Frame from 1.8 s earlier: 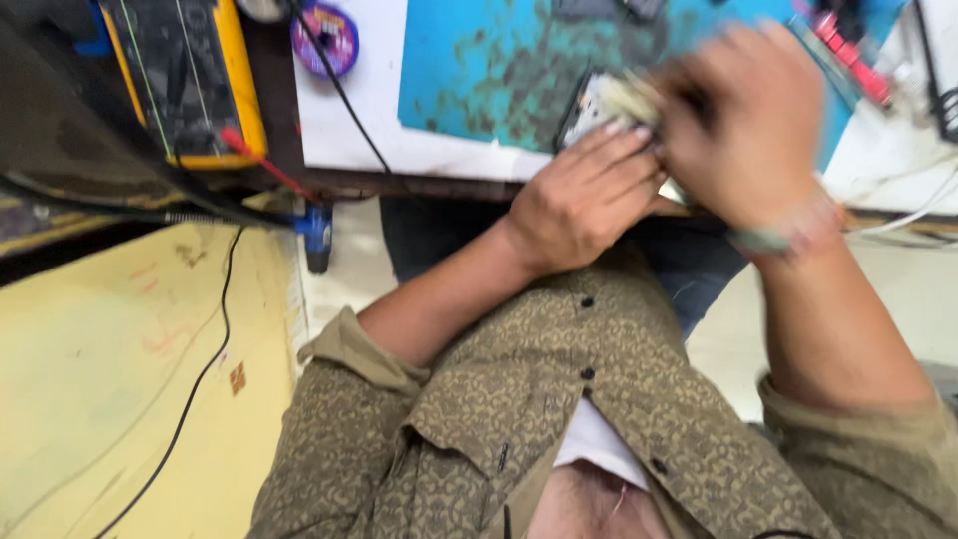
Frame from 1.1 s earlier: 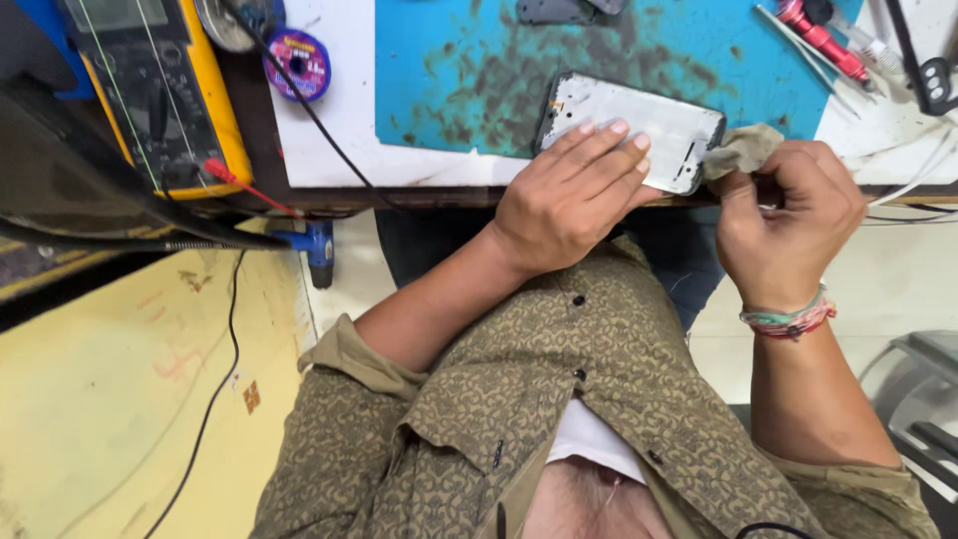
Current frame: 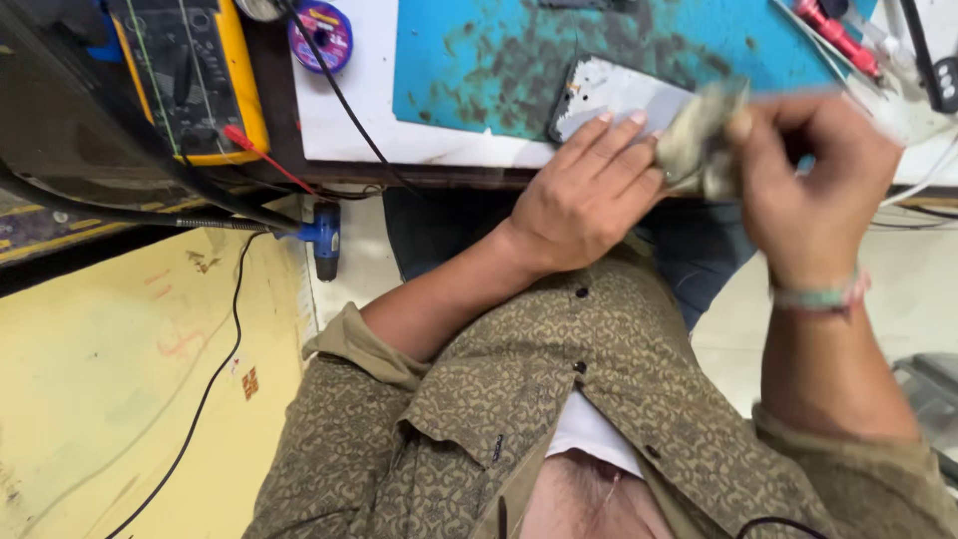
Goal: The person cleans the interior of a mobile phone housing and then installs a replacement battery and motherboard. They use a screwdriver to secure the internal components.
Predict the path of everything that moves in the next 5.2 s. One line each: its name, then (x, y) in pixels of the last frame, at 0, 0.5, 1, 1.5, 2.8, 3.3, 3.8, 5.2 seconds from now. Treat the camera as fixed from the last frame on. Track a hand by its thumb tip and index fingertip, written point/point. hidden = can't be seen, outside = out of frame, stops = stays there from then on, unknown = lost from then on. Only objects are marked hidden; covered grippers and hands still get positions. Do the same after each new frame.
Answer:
beige cleaning cloth: (700, 138) (553, 99) (579, 89) (572, 53) outside stops
phone housing frame: (632, 114) (632, 124) (633, 134) (618, 122) (651, 121) stops
left hand: (658, 198)/(650, 168) (650, 207)/(671, 159) (648, 214)/(675, 161) (638, 205)/(663, 156) unknown
right hand: (739, 110)/(743, 114) (570, 101)/(556, 94) (588, 105)/(571, 99) (581, 72)/(589, 69) (778, 94)/(904, 1) (827, 120)/(915, 70) (740, 172)/(802, 108) (679, 216)/(778, 131)

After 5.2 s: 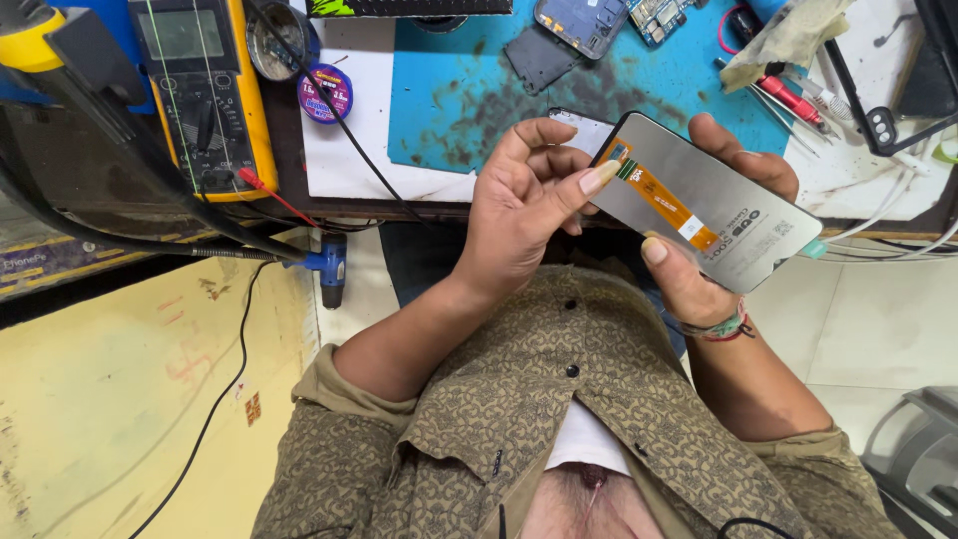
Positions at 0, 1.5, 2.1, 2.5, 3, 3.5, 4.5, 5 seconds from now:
phone housing frame: (587, 135) (622, 169) (588, 100) (562, 147) (545, 181) (550, 197) (512, 190) (528, 199)
replacement screen with orange flex cable: (707, 202) (874, 199) (856, 209) (693, 178) (695, 208) (716, 217) (652, 220) (661, 218)
left hand: (587, 179)/(572, 137) (568, 202)/(574, 84) (588, 160)/(569, 30) (482, 170)/(556, 59) (507, 237)/(561, 81) (541, 267)/(571, 115) (509, 260)/(549, 105) (522, 274)/(557, 124)
right hand: (657, 244)/(738, 167) (846, 252)/(941, 161) (853, 253)/(935, 147) (651, 255)/(724, 140) (634, 269)/(704, 146) (649, 272)/(725, 148) (603, 280)/(656, 152) (614, 277)/(670, 149)

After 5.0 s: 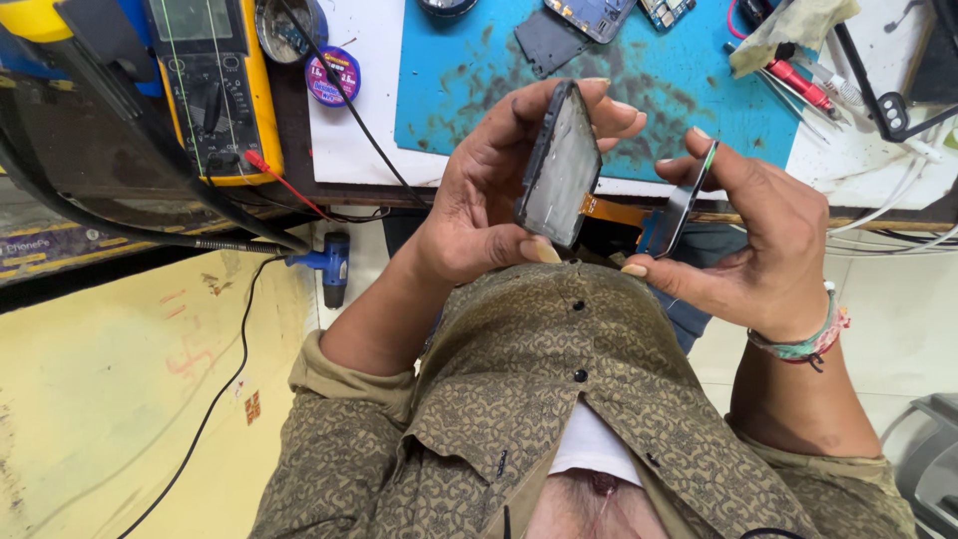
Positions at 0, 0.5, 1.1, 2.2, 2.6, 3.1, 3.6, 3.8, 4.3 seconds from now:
phone housing frame: (561, 166) (569, 173) (583, 195) (569, 197) (583, 226) (569, 211) (561, 199) (569, 200) (590, 221)
replacement screen with orange flex cable: (678, 204) (684, 205) (742, 239) (702, 241) (681, 248) (701, 246) (719, 226) (713, 232) (697, 238)
left hand: (538, 257)/(575, 103) (555, 275)/(590, 110) (568, 276)/(595, 130) (558, 292)/(574, 146) (564, 290)/(601, 159) (563, 294)/(579, 150) (550, 286)/(572, 134) (558, 291)/(576, 142) (574, 281)/(607, 153)
right hand: (627, 265)/(690, 131) (634, 268)/(697, 133) (660, 284)/(751, 154) (634, 287)/(710, 170) (620, 296)/(685, 175) (635, 291)/(707, 173) (663, 282)/(721, 155) (653, 284)/(715, 156) (633, 286)/(699, 167)

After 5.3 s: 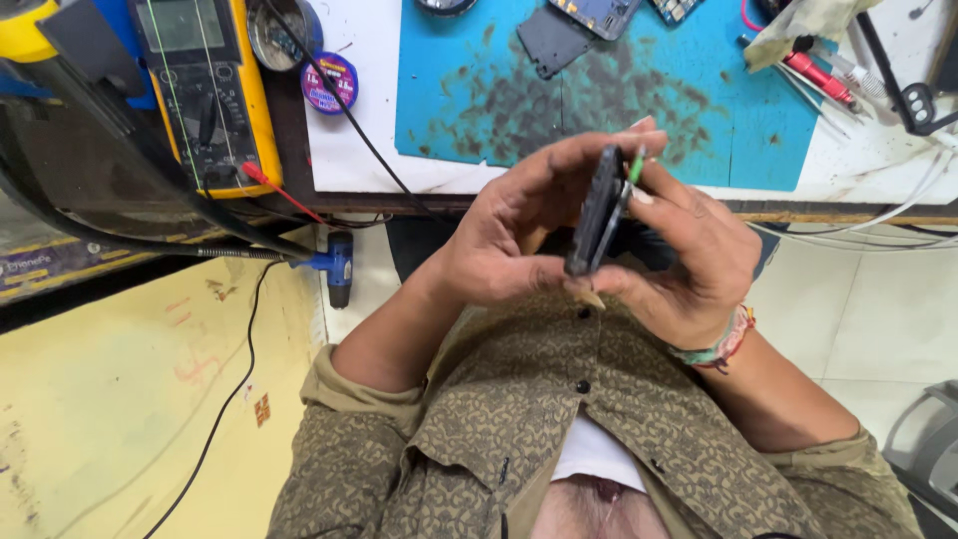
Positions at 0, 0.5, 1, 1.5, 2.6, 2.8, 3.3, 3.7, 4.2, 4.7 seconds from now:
phone housing frame: (594, 210) (542, 166) (540, 163) (542, 168) (552, 187) (560, 186) (539, 172) (530, 189) (527, 182) (529, 194)
replacement screen with orange flex cable: (618, 210) (542, 160) (540, 161) (542, 165) (552, 185) (559, 183) (547, 169) (539, 183) (533, 176) (540, 191)
left hand: (572, 285)/(607, 149) (556, 197)/(568, 102) (517, 131)/(546, 90) (527, 143)/(553, 100) (543, 161)/(567, 112) (548, 158)/(571, 114) (584, 179)/(575, 96) (561, 186)/(580, 116) (550, 178)/(574, 108) (554, 200)/(577, 138)
right hand: (590, 282)/(642, 194) (543, 249)/(581, 170) (615, 226)/(595, 222) (607, 227)/(597, 231) (613, 215)/(589, 213) (617, 220)/(595, 216) (580, 258)/(585, 221) (622, 242)/(640, 196) (623, 221)/(620, 199) (593, 230)/(585, 222)

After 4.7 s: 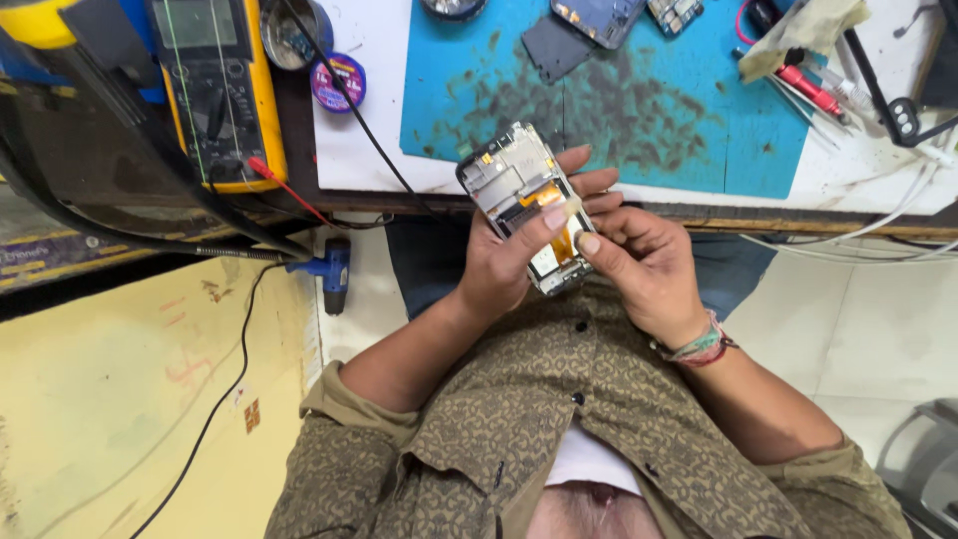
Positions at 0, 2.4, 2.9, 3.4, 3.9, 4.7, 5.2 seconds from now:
phone housing frame: (528, 208) (535, 218) (456, 187) (572, 159) (585, 161) (603, 143) (603, 143)
replacement screen with orange flex cable: (539, 205) (540, 218) (456, 187) (572, 156) (588, 154) (611, 135) (611, 135)
white and blue packet: hidden hidden outside (621, 109) stops
phone motherboard: (675, 13) (675, 13) (675, 13) (675, 13) (675, 13) (685, 9) outside
left hand: (553, 213)/(576, 155) (530, 237)/(544, 222) (450, 211)/(458, 195) (555, 178)/(577, 177) (538, 194)/(575, 200) (543, 213)/(579, 212) (568, 237)/(564, 189)

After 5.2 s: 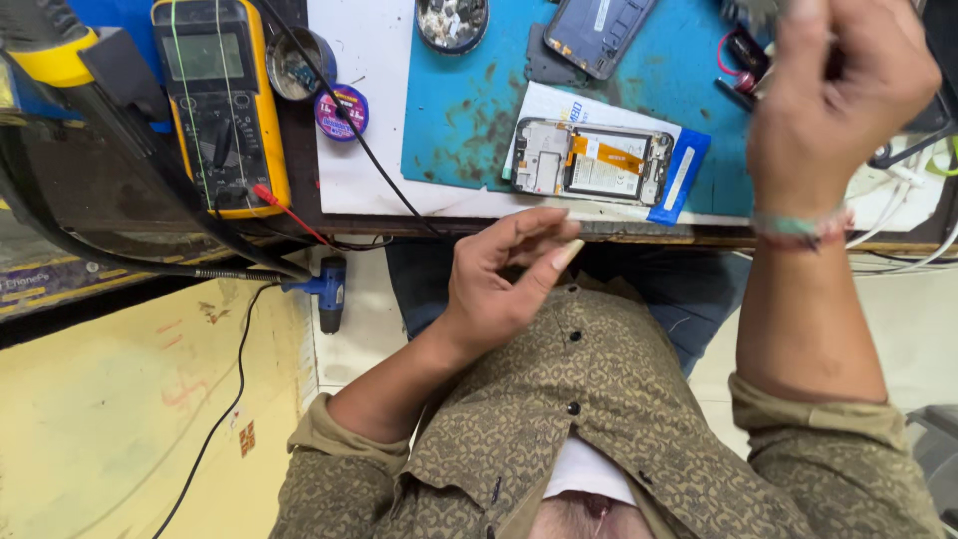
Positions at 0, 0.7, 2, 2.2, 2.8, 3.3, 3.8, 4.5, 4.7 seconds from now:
phone motherboard: (756, 15) (583, 198) (568, 149) (569, 146) (567, 134) (566, 133) (571, 132) stops
left hand: (563, 252)/(559, 204) (570, 241)/(557, 162) (538, 201)/(552, 78) (543, 194)/(553, 75) (547, 188)/(549, 95) (546, 188)/(550, 92) (549, 187)/(550, 90) (553, 186)/(552, 98) (551, 186)/(549, 100)
right hand: (796, 23)/(782, 33) (611, 218)/(620, 204) (675, 134)/(680, 122) (680, 133)/(682, 122) (689, 129)/(692, 117) (682, 135)/(696, 135) (679, 140)/(694, 145) (685, 140)/(702, 144) (686, 139)/(702, 143)

